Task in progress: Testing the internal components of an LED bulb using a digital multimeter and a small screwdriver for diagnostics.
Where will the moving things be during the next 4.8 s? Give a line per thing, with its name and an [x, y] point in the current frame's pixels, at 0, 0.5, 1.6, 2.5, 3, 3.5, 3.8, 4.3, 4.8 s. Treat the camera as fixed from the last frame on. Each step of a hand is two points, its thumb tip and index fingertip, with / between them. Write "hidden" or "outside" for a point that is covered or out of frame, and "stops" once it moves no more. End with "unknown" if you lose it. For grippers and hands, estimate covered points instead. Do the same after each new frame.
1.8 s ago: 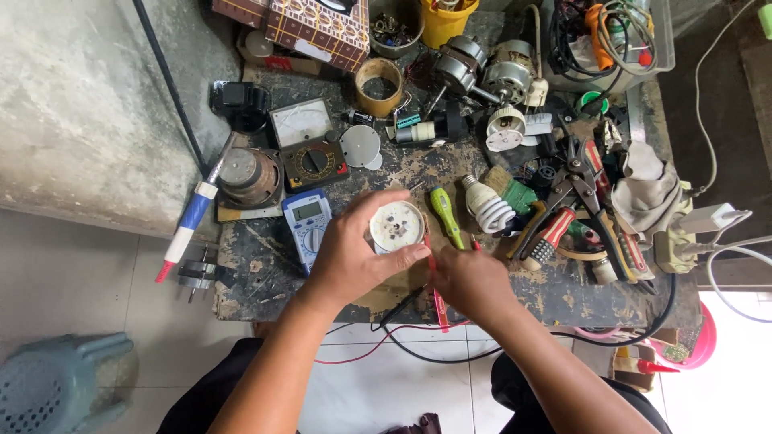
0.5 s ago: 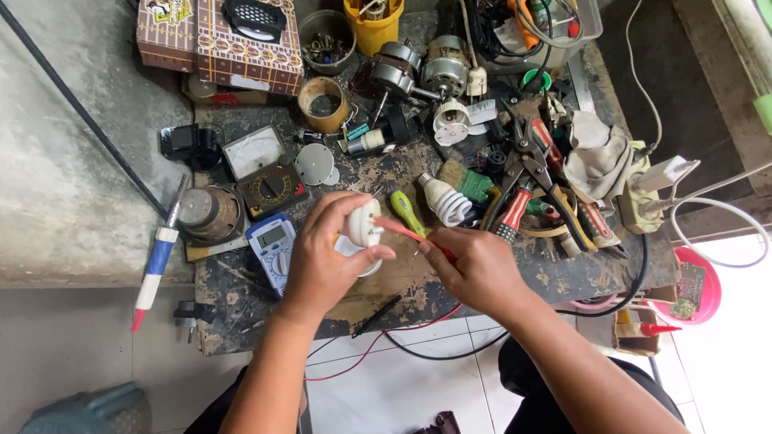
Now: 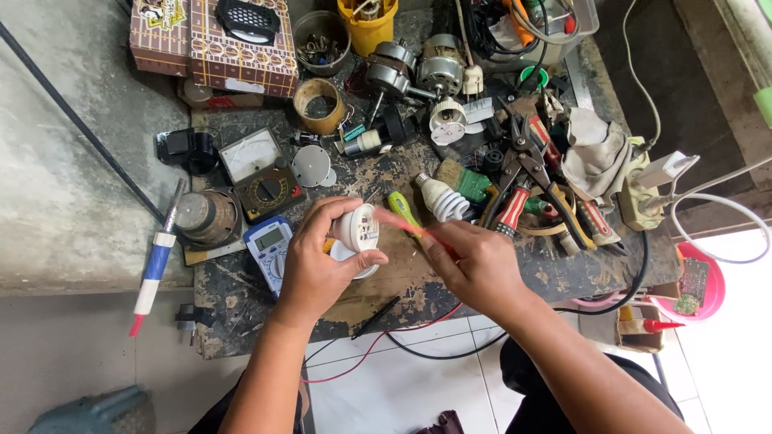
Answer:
white LED bulb with exposed circuit board: [357, 228] [355, 230] [347, 233] [354, 247] [348, 245] [357, 249] [355, 257] stops
red toothbrush: [419, 233] [403, 235] [411, 242] [382, 284] stops
lime green screwdriver: [405, 215] [405, 215] [405, 215] [413, 220] [493, 214] [463, 286] [468, 275] [466, 253] [466, 255]
left hand: [391, 258]/[358, 204] [385, 258]/[353, 206] [370, 262]/[344, 202] [371, 276]/[357, 216] [373, 271]/[354, 214] [376, 263]/[372, 222] [374, 268]/[371, 225] [372, 270]/[374, 236] [373, 268]/[374, 236]
right hand: [426, 240]/[424, 241] [424, 243]/[419, 240] [432, 256]/[420, 233] [423, 259]/[436, 251] [426, 230]/[432, 226] [394, 257]/[400, 247] [392, 257]/[396, 251] [395, 255]/[398, 249] [399, 256]/[403, 251]

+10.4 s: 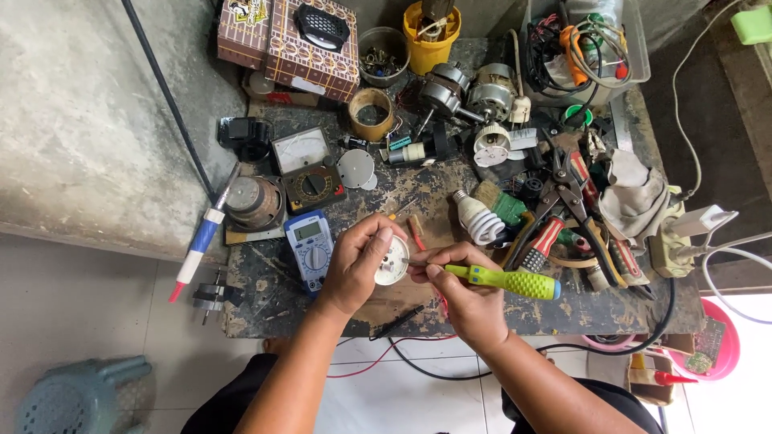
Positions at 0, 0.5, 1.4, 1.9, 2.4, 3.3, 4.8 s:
right hand: [427, 267]/[430, 265] [414, 268]/[419, 266] [412, 271]/[418, 264] [419, 266]/[422, 263] [421, 266]/[423, 263] [415, 272]/[420, 267] [420, 267]/[424, 267]

